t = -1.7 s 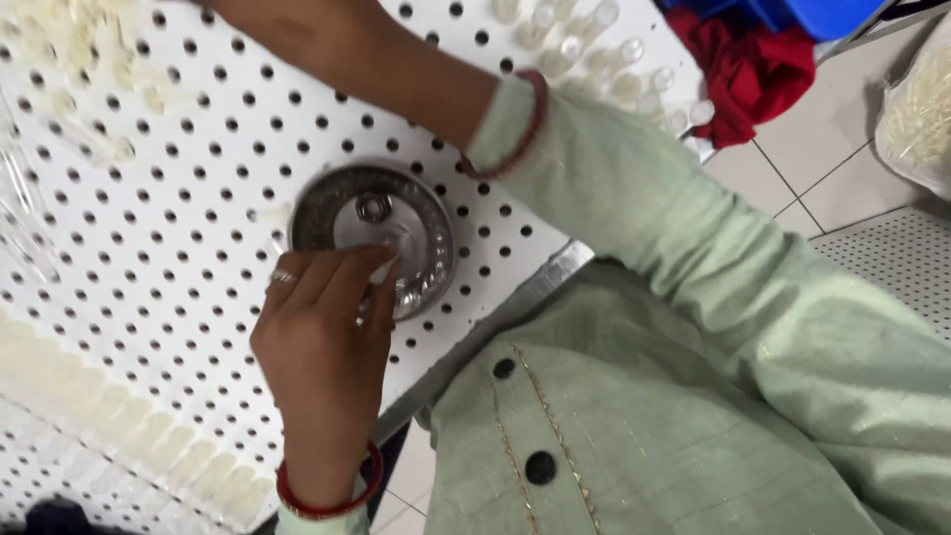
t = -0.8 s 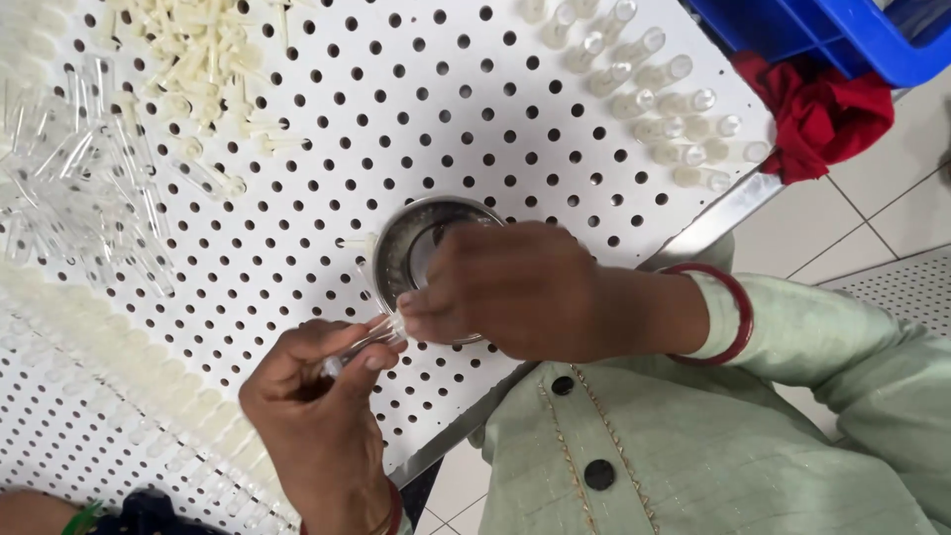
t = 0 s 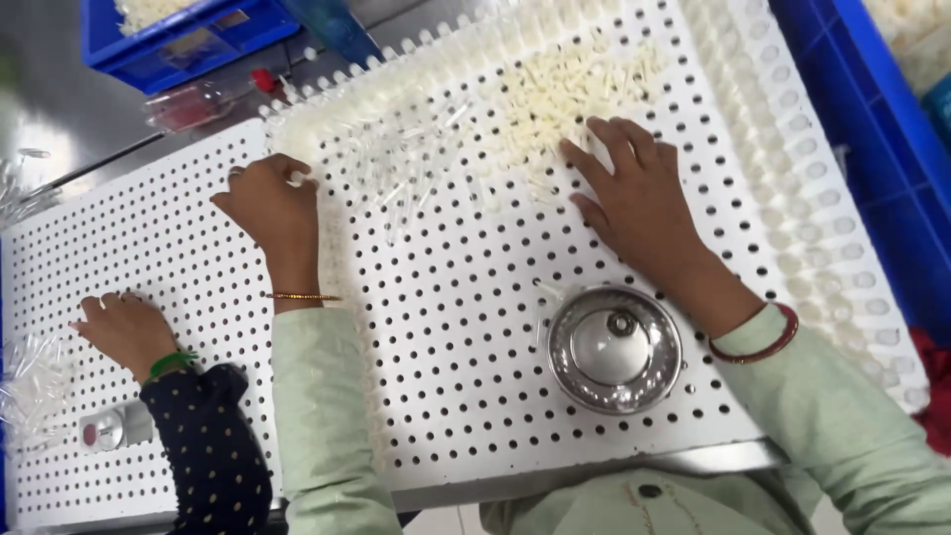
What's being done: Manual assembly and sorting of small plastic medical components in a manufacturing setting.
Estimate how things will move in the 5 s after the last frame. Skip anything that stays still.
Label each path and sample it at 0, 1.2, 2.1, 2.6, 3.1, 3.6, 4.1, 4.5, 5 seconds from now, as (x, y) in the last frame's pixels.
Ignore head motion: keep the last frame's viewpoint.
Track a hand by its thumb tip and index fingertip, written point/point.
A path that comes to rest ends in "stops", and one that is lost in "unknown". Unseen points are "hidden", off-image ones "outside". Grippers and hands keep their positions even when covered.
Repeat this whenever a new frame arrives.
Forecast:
clear plastic tube: hidden hidden (621, 382) (578, 401) (568, 382) (351, 247) hidden hidden hidden
cream plastic nozzle cap: hidden (640, 202) (702, 324) (640, 420) (612, 386) hidden hidden hidden hidden
cream plastic nozzle cap: hidden hidden hidden hidden hidden hidden (631, 187) (667, 265) (695, 293)
left hand: (306, 184)/(301, 174) (315, 163)/(323, 157) (610, 391)/(627, 372) (577, 399)/(578, 379) (573, 395)/(570, 381) (384, 227)/(365, 238) (305, 198)/(292, 188) (288, 180)/(286, 167) (568, 382)/(590, 356)
right hand: (574, 202)/(563, 152) (630, 212)/(642, 195) (675, 327)/(702, 318) (664, 429)/(668, 417) (643, 413)/(647, 406) (617, 267)/(639, 204) (611, 201)/(613, 182) (645, 272)/(656, 243) (689, 310)/(697, 290)

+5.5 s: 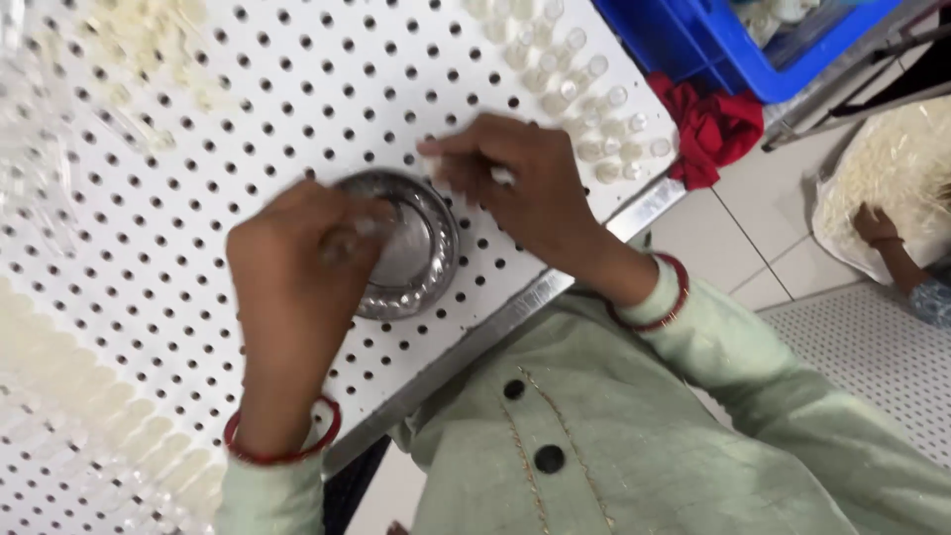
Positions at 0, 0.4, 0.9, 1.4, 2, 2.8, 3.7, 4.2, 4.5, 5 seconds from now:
clear plastic tube: (366, 229) (328, 268) hidden hidden hidden hidden hidden hidden hidden hidden
cream plastic nozzle cap: (431, 158) (368, 252) hidden hidden hidden hidden hidden hidden hidden hidden
clear plastic tube: hidden hidden hidden hidden hidden outside (277, 245) outside hidden hidden
cream plastic nozzle cap: hidden hidden hidden hidden outside (437, 216) (398, 251) outside hidden hidden
left hand: (368, 242)/(367, 210) (332, 287)/(312, 255) outside outside outside outside (292, 264)/(280, 234) outside outside outside
right hand: (440, 169)/(430, 148) (389, 240)/(380, 242) outside outside outside (453, 219)/(473, 203) (408, 248)/(401, 228) (208, 54)/outside outside outside

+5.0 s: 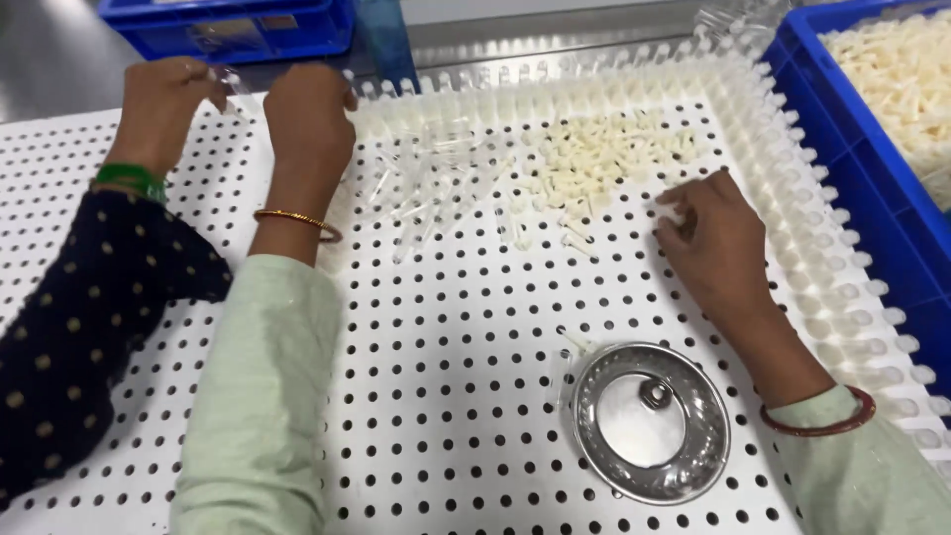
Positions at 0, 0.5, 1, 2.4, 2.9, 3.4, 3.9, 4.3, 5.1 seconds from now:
clear plastic tube: hidden hidden (565, 470) (585, 517) (564, 516) (535, 500) hidden hidden hidden
cream plastic nozzle cap: (667, 211) (768, 446) outside outside outside (589, 500) hidden hidden hidden
left hand: (338, 114)/(346, 111) (386, 205)/(393, 179) (557, 488)/(581, 460) outside/(588, 495) outside/(572, 495) (545, 526)/(549, 479) (278, 85)/(283, 83) (309, 94)/(299, 81) (369, 75)/(370, 54)
right hand: (658, 225)/(658, 199) (758, 452)/(774, 434) outside outside outside (611, 509)/(616, 506) (615, 211)/(626, 154) (589, 224)/(596, 170) (685, 196)/(671, 161)

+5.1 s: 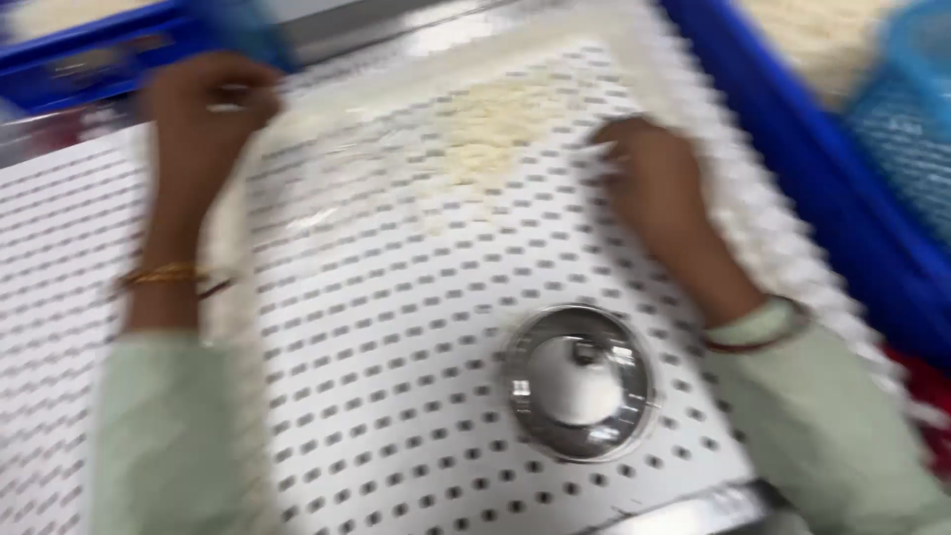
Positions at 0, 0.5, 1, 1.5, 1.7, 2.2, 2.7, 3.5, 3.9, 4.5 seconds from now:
clear plastic tube: (230, 101) (490, 363) (487, 377) (579, 402) (574, 375) (556, 372) (544, 307) (304, 31) (322, 43) hidden
cream plastic nozzle cap: (597, 152) (620, 211) (646, 278) (675, 356) (665, 395) (613, 378) (590, 306) (346, 31) (359, 50) hidden
left hand: (281, 113)/(277, 91) (482, 368)/(498, 322) (500, 411)/(486, 369) (576, 425)/(587, 396) (573, 396)/(580, 367) (557, 391)/(561, 366) (551, 320)/(552, 299) (326, 53)/(304, 14) (343, 59)/(333, 7) (235, 156)/(238, 147)
right hand: (612, 177)/(591, 147) (663, 252)/(650, 233) (650, 337)/(625, 294) (664, 365)/(672, 339) (659, 406)/(662, 375) (629, 387)/(639, 384) (612, 310)/(613, 309) (593, 188)/(586, 179) (596, 192)/(578, 170) (597, 195)/(573, 168)

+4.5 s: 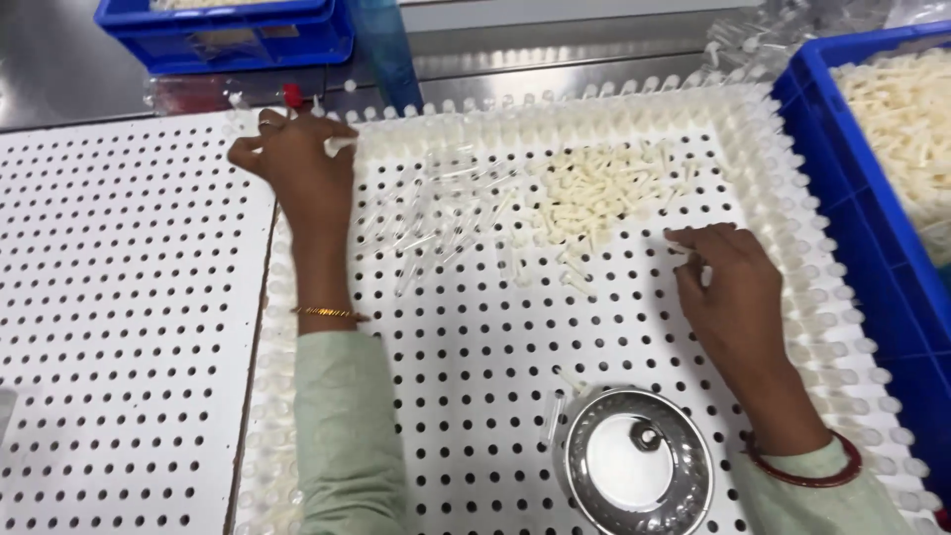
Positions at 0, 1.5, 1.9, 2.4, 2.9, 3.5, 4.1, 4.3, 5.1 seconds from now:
clear plastic tube: hidden hidden hidden hidden hidden hidden (578, 487) (624, 508) (602, 522)
cream plastic nozzle cap: (678, 247) (665, 255) (661, 253) (665, 255) (665, 254) (730, 315) outside outside (639, 527)
left hand: (346, 142)/(352, 135) (352, 143)/(362, 117) (360, 140)/(373, 118) (359, 143)/(371, 122) (369, 160)/(380, 136) (335, 200)/(332, 186) (580, 495)/(591, 474) (612, 518)/(632, 499) outside/(601, 506)
right hand: (688, 266)/(671, 234) (674, 269)/(656, 244) (673, 268)/(654, 243) (675, 269)/(660, 245) (675, 269)/(660, 245) (730, 327)/(734, 309) outside outside outside/(658, 532)

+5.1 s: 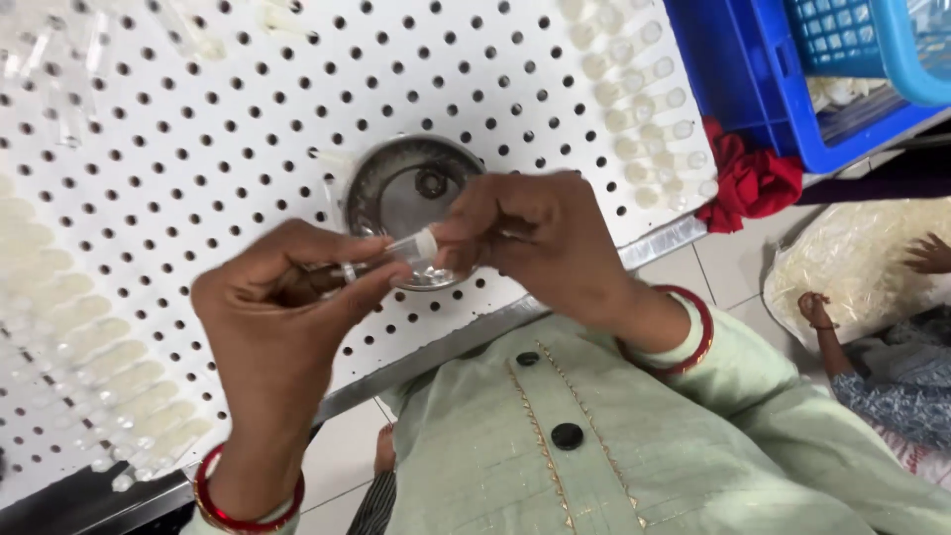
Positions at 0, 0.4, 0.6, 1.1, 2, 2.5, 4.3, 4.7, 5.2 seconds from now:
round steel bowl: (421, 210) (396, 212) (365, 205) (317, 216) stops
clear plastic tube: hidden hidden hidden hidden outside (311, 242) outside hidden hidden
handful of cream plastic nozzle caps: hidden hidden hidden hidden outside (475, 27) (501, 93) (530, 83) (519, 79)
left hand: (396, 268)/(373, 243) outside outside outside outside (333, 260)/(329, 222) outside outside outside
right hand: (454, 250)/(446, 238) (484, 183)/(464, 149) (466, 182)/(443, 137) outside outside outside (487, 95)/(470, 78) (481, 95)/(481, 77) (478, 99)/(475, 84)

